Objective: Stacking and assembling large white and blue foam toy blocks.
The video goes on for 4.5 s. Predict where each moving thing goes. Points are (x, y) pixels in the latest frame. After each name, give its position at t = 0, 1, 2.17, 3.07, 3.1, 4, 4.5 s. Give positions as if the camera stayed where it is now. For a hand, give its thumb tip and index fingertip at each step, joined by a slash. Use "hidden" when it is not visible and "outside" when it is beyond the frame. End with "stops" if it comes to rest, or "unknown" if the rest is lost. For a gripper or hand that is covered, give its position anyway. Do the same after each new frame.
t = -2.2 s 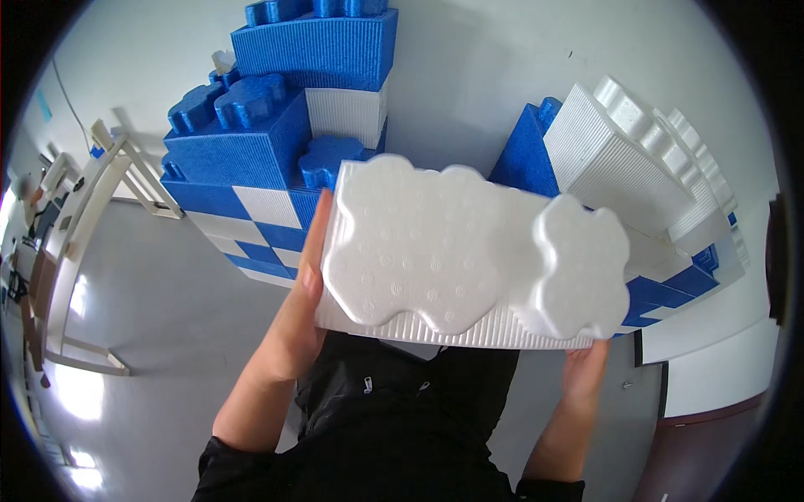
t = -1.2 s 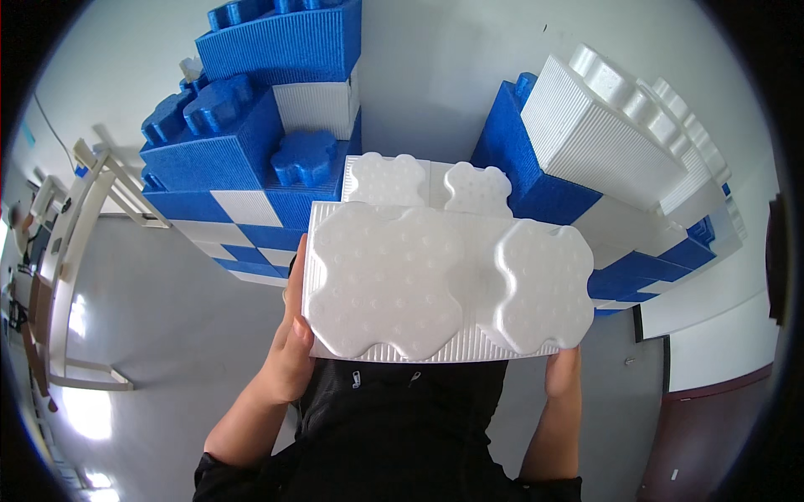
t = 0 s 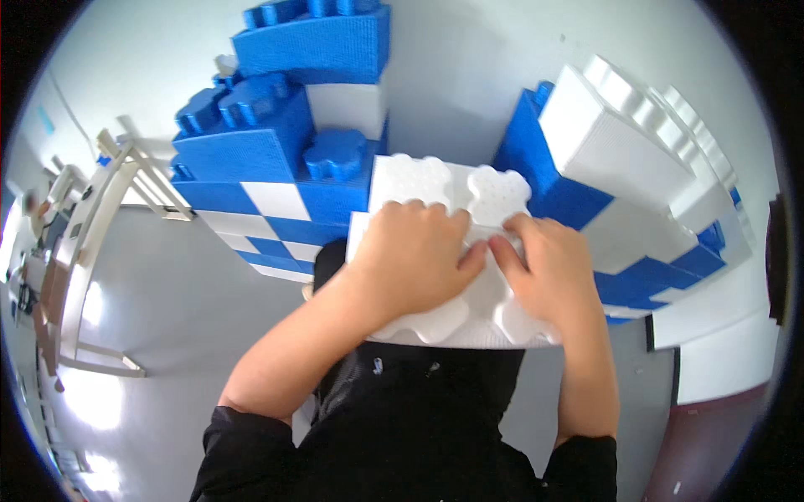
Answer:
white two-stud foam block: (462, 282) (461, 288) (470, 296) (469, 296) (471, 297) (478, 301) (471, 300)
left hand: (472, 247)/(446, 236) (362, 282)/(375, 265) (348, 277)/(381, 271) (348, 277)/(383, 270) (348, 278)/(383, 270) (346, 285)/(368, 272) (327, 293)/(346, 274)
right hand: (495, 243)/(518, 240) (523, 290)/(522, 266) (524, 300)/(530, 267) (557, 287)/(541, 264) (558, 289)/(542, 266) (548, 302)/(541, 274) (587, 318)/(577, 285)

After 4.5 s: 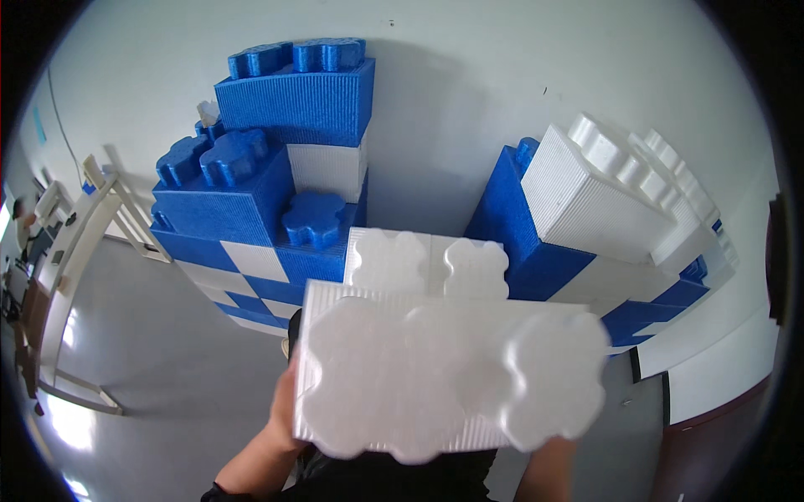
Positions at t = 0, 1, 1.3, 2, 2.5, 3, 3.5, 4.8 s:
white two-stud foam block: (450, 373) (448, 216) (443, 219) (450, 213) (450, 215) (449, 220) (454, 221) (440, 224)
left hand: (306, 367)/(324, 346) (332, 241)/(336, 191) (326, 247)/(329, 195) (338, 236)/(342, 183) (340, 236)/(345, 192) (333, 233)/(321, 178) (456, 198)/(444, 151) (412, 371)/(418, 326)
right hand: (566, 379)/(556, 347) (564, 255)/(547, 232) (563, 257)/(545, 236) (575, 250)/(555, 237) (574, 250)/(558, 238) (587, 243)/(583, 226) (494, 196)/(510, 158) (484, 204)/(499, 169)

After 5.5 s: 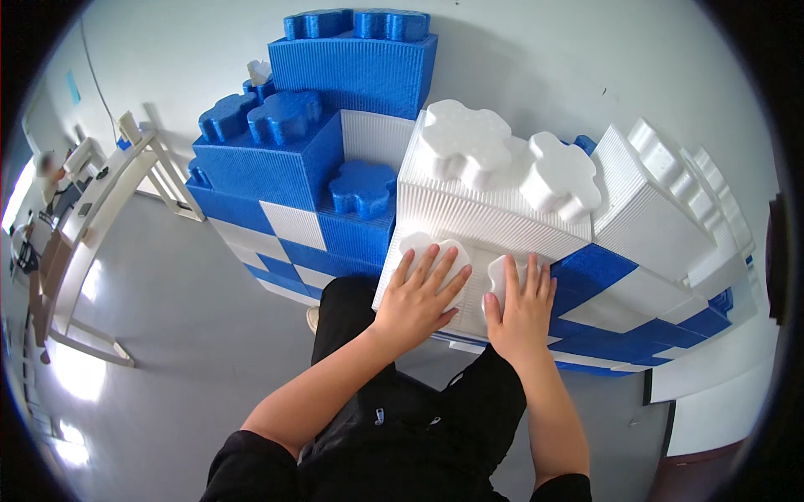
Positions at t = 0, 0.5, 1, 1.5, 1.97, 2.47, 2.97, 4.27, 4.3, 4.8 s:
white two-stud foam block: (716, 232) (716, 232) (716, 232) (716, 232) (716, 232) (713, 245) hidden (501, 324) (500, 324) (492, 326)
left hand: (454, 311)/(469, 268) (451, 344)/(472, 303) (453, 326)/(479, 283) (435, 351)/(472, 305) (435, 343)/(466, 296) (433, 350)/(453, 286) (380, 308)/(391, 291) (382, 247)/(401, 224) (386, 247)/(405, 227) (376, 273)/(398, 239)
right hand: (489, 298)/(515, 258) (483, 339)/(511, 285) (484, 322)/(511, 267) (477, 344)/(506, 292) (525, 335)/(542, 313) (710, 284)/(698, 272) unknown

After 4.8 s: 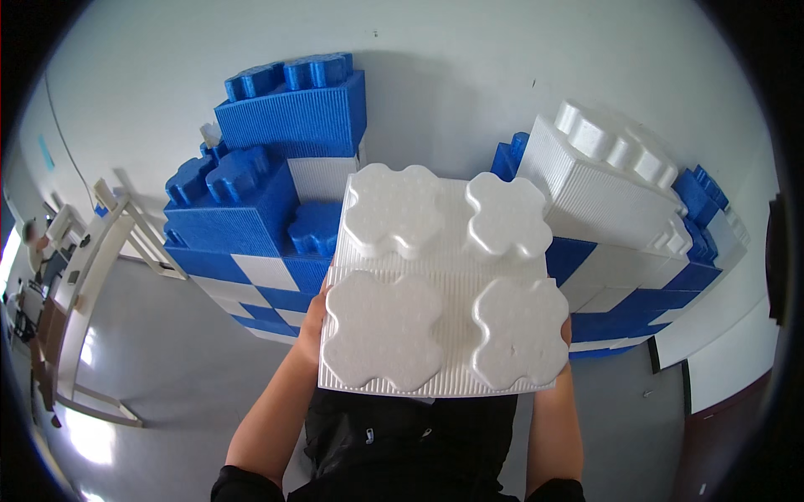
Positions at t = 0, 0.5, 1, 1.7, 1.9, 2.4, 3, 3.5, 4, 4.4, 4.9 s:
white two-stud foam block: (445, 333) (443, 322) (443, 306) (447, 269) (441, 258) (443, 255) (438, 248) (437, 239) (441, 242) (417, 208) (156, 282)
left hand: (331, 303)/(350, 270) (326, 320)/(359, 306) (347, 297)/(355, 274) (331, 241)/(374, 236) (329, 227)/(374, 229) (327, 233)/(366, 237) (325, 237)/(359, 237) (326, 222)/(359, 234) (328, 225)/(358, 235) (205, 234)/(258, 194) (177, 358)/(211, 332)
right hand: (556, 294)/(530, 278) (545, 321)/(531, 296) (549, 317)/(528, 298) (540, 260)/(523, 251) (539, 259)/(522, 248) (552, 265)/(539, 255) (536, 266)/(529, 256) (546, 263)/(535, 255) (553, 270)/(540, 256) (600, 265)/(587, 242) (416, 373)/(417, 352)

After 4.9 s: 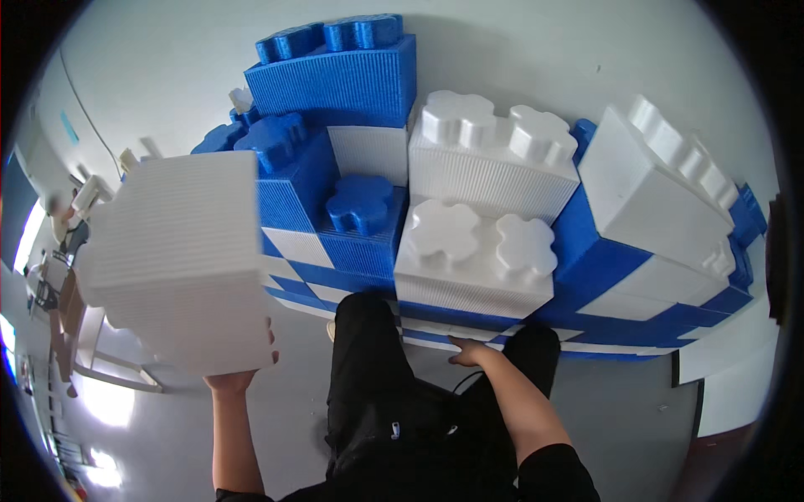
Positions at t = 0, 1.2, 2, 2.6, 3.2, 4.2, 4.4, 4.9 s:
white two-stud foam block: (178, 257) (413, 225) (404, 166) (411, 155) (369, 68) (534, 343) (606, 335) (518, 364)
left hand: (199, 337)/(237, 309) (239, 202)/(272, 190) (325, 131)/(313, 111) (364, 161)/(361, 126) (245, 93)/(208, 51) (475, 423)/(460, 348) (404, 289)/(378, 261) (392, 347)/(386, 319)
right hand: (447, 361)/(451, 338) (588, 226)/(559, 213) (524, 163)/(514, 151) (511, 151)/(507, 147) (487, 282)/(498, 233) (660, 376)/(644, 330) (661, 400)/(661, 367) (640, 345)/(634, 316)

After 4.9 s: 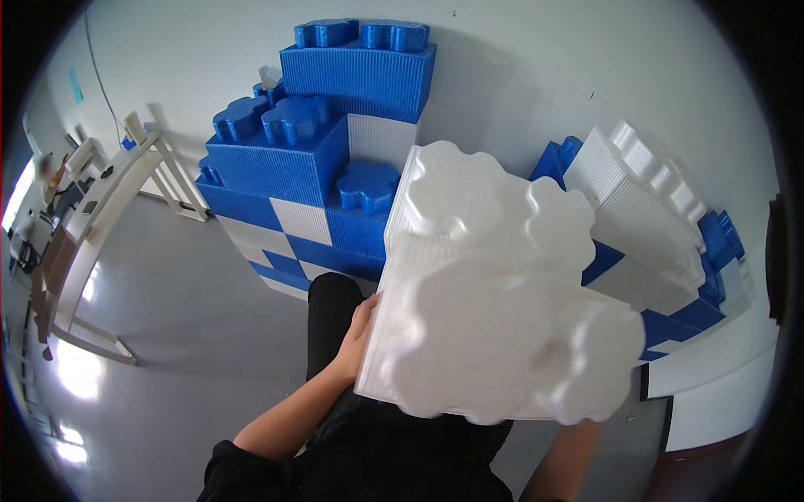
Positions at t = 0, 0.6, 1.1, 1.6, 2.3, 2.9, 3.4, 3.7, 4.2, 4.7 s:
white two-stud foam block: (500, 341) (474, 313) (481, 309) (479, 311) (473, 312) (472, 320) (464, 317) (477, 318) (474, 305) (565, 395)
left hand: (385, 320)/(378, 296) (329, 239)/(391, 248) (347, 246)/(395, 254) (389, 238)/(402, 225) (360, 258)/(391, 242) (360, 283)/(388, 278) (345, 283)/(376, 277) (349, 280)/(388, 273) (310, 296)/(351, 273) (443, 324)/(450, 297)
right hand: (611, 333)/(606, 309) (589, 339)/(568, 312) (591, 343)/(571, 314) (589, 301)/(565, 279) (559, 313)/(549, 295) (549, 330)/(549, 304) (571, 316)/(549, 300) (579, 327)/(556, 304) (588, 313)/(554, 289) (636, 390)/(631, 359)

